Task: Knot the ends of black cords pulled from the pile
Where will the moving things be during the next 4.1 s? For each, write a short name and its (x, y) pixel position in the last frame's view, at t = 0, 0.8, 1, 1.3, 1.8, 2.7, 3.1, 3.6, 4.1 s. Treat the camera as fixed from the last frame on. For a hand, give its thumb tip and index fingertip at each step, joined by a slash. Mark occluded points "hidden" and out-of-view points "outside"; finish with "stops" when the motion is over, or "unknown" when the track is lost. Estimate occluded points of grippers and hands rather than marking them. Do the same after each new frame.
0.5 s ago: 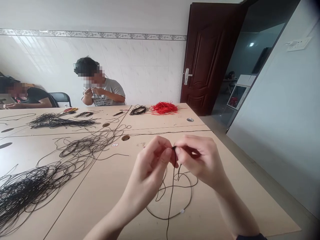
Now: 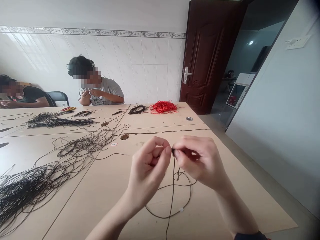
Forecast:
knotted black cord: (173, 151) (170, 146) (170, 146) (171, 147) (171, 152) (173, 156) (171, 155) (171, 159) (173, 162)
left hand: (167, 148)/(169, 157) (171, 148)/(169, 156) (170, 148)/(167, 153) (168, 149)/(166, 154) (169, 153)/(167, 157) (169, 155)/(166, 162) (168, 154)/(165, 160) (167, 155)/(163, 164) (171, 159)/(165, 169)
right hand: (177, 155)/(180, 163) (175, 150)/(175, 157) (174, 150)/(175, 157) (173, 152)/(176, 159) (173, 157)/(176, 164) (176, 160)/(176, 166) (175, 160)/(173, 163) (175, 164)/(173, 167) (174, 161)/(174, 165)

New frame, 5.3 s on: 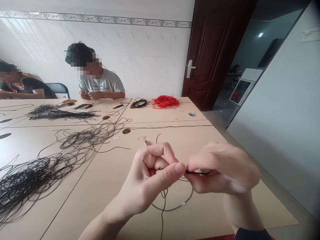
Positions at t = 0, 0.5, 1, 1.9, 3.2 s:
knotted black cord: (186, 171) (185, 167) (176, 151) (180, 161) (177, 152)
left hand: (182, 163)/(169, 178) (182, 161)/(175, 175) (173, 148)/(173, 155) (176, 158)/(172, 171) (171, 153)/(176, 162)
right hand: (188, 164)/(193, 179) (183, 170)/(188, 170) (178, 156)/(178, 169) (181, 164)/(184, 171) (182, 153)/(179, 165)

